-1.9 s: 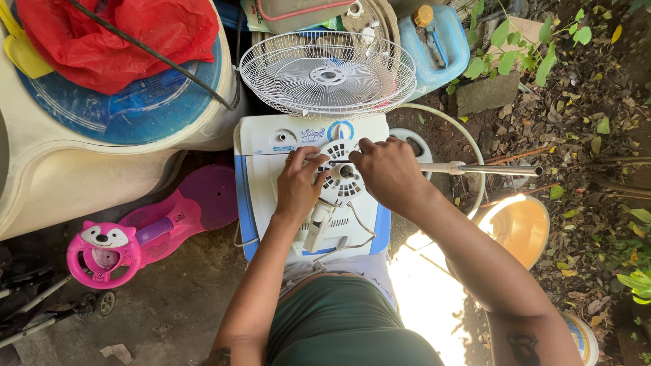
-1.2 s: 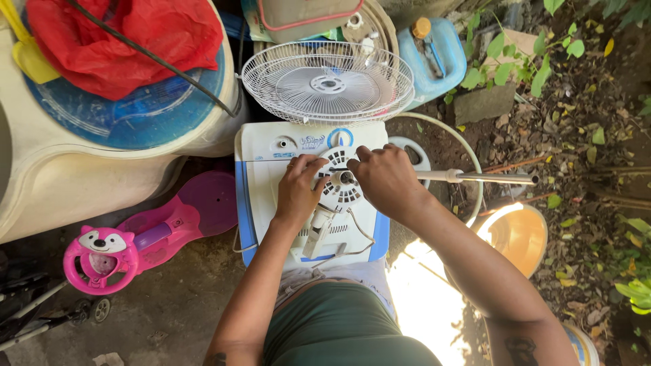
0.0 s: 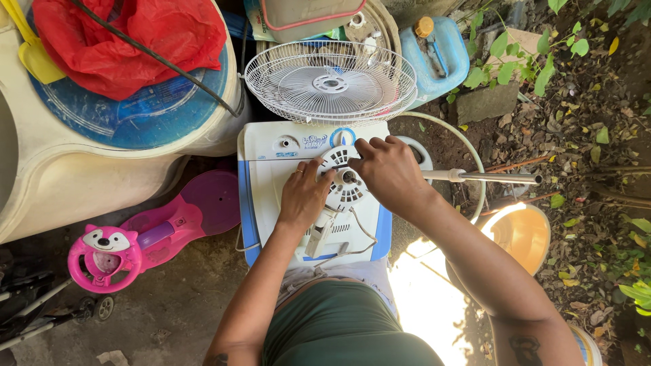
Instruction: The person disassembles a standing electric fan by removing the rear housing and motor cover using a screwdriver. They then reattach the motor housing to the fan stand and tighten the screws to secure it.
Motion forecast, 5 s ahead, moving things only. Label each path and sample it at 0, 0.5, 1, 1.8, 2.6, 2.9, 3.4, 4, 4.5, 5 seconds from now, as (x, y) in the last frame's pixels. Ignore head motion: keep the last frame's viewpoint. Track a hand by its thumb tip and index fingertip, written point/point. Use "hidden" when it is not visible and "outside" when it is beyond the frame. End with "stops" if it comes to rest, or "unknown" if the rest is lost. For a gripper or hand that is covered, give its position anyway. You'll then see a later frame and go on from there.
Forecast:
left hand: (327, 183)/(332, 170) (329, 180)/(328, 170) (329, 180)/(325, 169) (329, 180)/(325, 167) (337, 180)/(332, 160) (340, 173)/(337, 165) (340, 174)/(340, 167) (349, 177)/(349, 167) (354, 182)/(347, 165) (351, 177)/(350, 169)
right hand: (366, 173)/(357, 170) (372, 173)/(362, 170) (368, 175)/(359, 174) (365, 177)/(360, 176) (345, 175)/(350, 155) (340, 180)/(334, 157) (357, 182)/(348, 172) (350, 173)/(370, 172) (361, 180)/(363, 173) (348, 172)/(372, 174)

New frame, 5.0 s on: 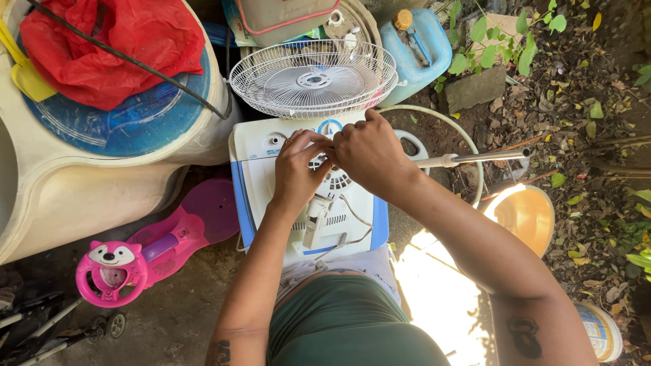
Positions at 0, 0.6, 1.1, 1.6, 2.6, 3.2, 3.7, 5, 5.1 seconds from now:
left hand: (334, 161)/(332, 152) (338, 167)/(332, 138) (335, 163)/(333, 152) (334, 164)/(339, 142) (330, 161)/(335, 148) (330, 161)/(326, 151) (335, 194)/(310, 132) (342, 191)/(311, 139) (344, 191)/(311, 139)
right hand: (331, 155)/(354, 155) (347, 155)/(347, 147) (332, 161)/(358, 166) (341, 163)/(333, 151) (341, 163)/(328, 149) (335, 161)/(338, 145) (336, 167)/(338, 159) (342, 164)/(346, 162) (342, 168)/(348, 166)

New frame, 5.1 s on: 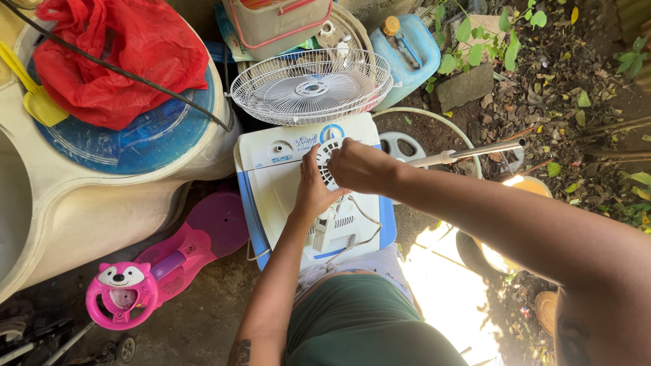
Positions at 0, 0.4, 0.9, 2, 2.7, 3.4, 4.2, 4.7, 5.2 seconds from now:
white fan motor head: (337, 170) (336, 170) (339, 169) (323, 179) (310, 197) (382, 168) (411, 130) (366, 79) (354, 48)
black screwdriver: hidden hidden (402, 128) (371, 210) (336, 168) (329, 167) stops
left hand: (351, 191)/(315, 143) (351, 190)/(315, 144) (344, 195)/(306, 158) (341, 213)/(339, 211) (325, 237)/(326, 236) (363, 223)/(377, 218) (420, 196)/(423, 176) (404, 119)/(397, 104) (394, 84)/(387, 78)
right hand: (349, 168)/(355, 166) (346, 167)/(348, 162) (406, 144)/(406, 135) (365, 198)/(363, 201) (338, 170)/(334, 161) (403, 199)/(389, 188) (421, 202)/(410, 194) (418, 87)/(410, 83) (386, 37)/(379, 34)

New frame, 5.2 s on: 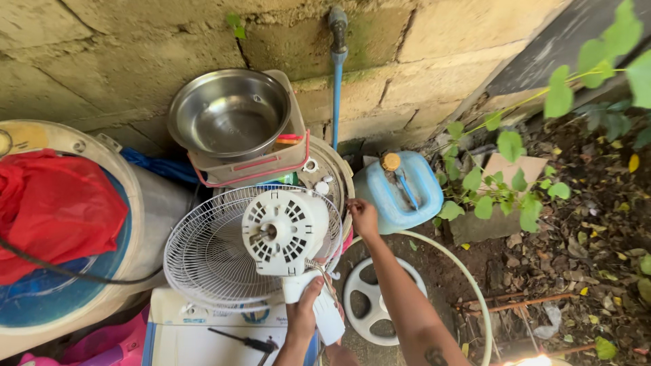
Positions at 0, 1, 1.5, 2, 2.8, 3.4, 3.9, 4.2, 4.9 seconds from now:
white fan motor head: (285, 229) (285, 211) (262, 263) outside outside outside outside outside outside
small white locking knob: (328, 180) (336, 176) (352, 274) outside outside outside outside outside outside
left hand: (318, 281)/(320, 264) (314, 258)/(317, 245) (263, 350)/(287, 317) outside outside outside outside outside outside
right hand: (350, 201)/(344, 195) (330, 167)/(334, 165) (359, 280)/(348, 270) outside outside outside outside outside outside

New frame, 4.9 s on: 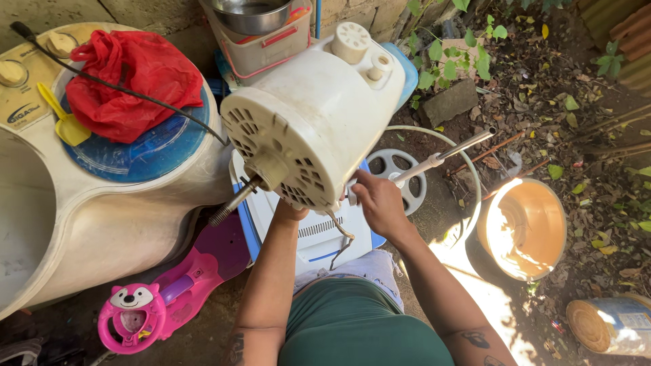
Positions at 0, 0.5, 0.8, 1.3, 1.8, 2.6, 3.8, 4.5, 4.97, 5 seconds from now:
white fan motor head: (310, 122) (296, 115) (306, 125) (303, 117) (314, 121) (318, 123) (300, 117) (506, 62) (537, 49) (535, 51)
small white locking knob: (352, 192) (352, 197) (352, 198) (352, 197) (355, 198) (360, 201) hidden (496, 148) (530, 116) (527, 116)
left hand: (313, 192)/(326, 159) (330, 188)/(336, 157) (315, 193)/(332, 159) (332, 188)/(338, 161) (322, 198)/(337, 169) (330, 200)/(344, 174) (335, 192)/(340, 162) (498, 131)/(497, 117) (531, 104)/(526, 95) (530, 104)/(525, 95)
right hand: (352, 182)/(351, 178) (355, 203)/(354, 196) (359, 182)/(360, 211) (352, 206)/(351, 194) (371, 195)/(367, 182) (373, 196)/(367, 190) (404, 218)/(398, 227) (599, 180)/(596, 181) (595, 142)/(591, 142) (588, 141)/(585, 141)

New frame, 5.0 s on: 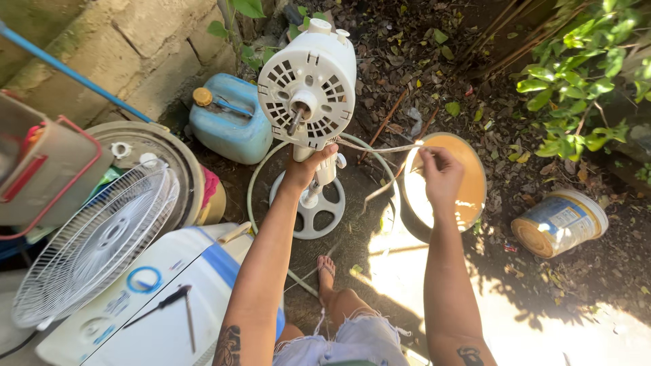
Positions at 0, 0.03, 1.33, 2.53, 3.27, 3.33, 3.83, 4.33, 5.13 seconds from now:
white fan motor head: (308, 86) (309, 86) (339, 112) (347, 109) (343, 124) (344, 120) (343, 128) (346, 131) (347, 132)
small white locking knob: (341, 161) (341, 159) (344, 167) (341, 168) (339, 160) (339, 158) (340, 171) stops
left hand: (333, 150)/(328, 136) (334, 147)/(328, 133) (337, 158)/(337, 143) (334, 158)/(338, 149) (336, 164)/(342, 147) (336, 161)/(342, 145) (334, 167)/(344, 150) (337, 170)/(346, 154) (339, 172)/(347, 154)
right hand: (422, 152)/(420, 151) (418, 150)/(416, 150) (348, 171)/(346, 158) (342, 176)/(345, 161) (341, 167)/(340, 154) (342, 163)/(339, 151) (340, 175)/(339, 165) (345, 177)/(345, 163) (344, 185)/(347, 166)

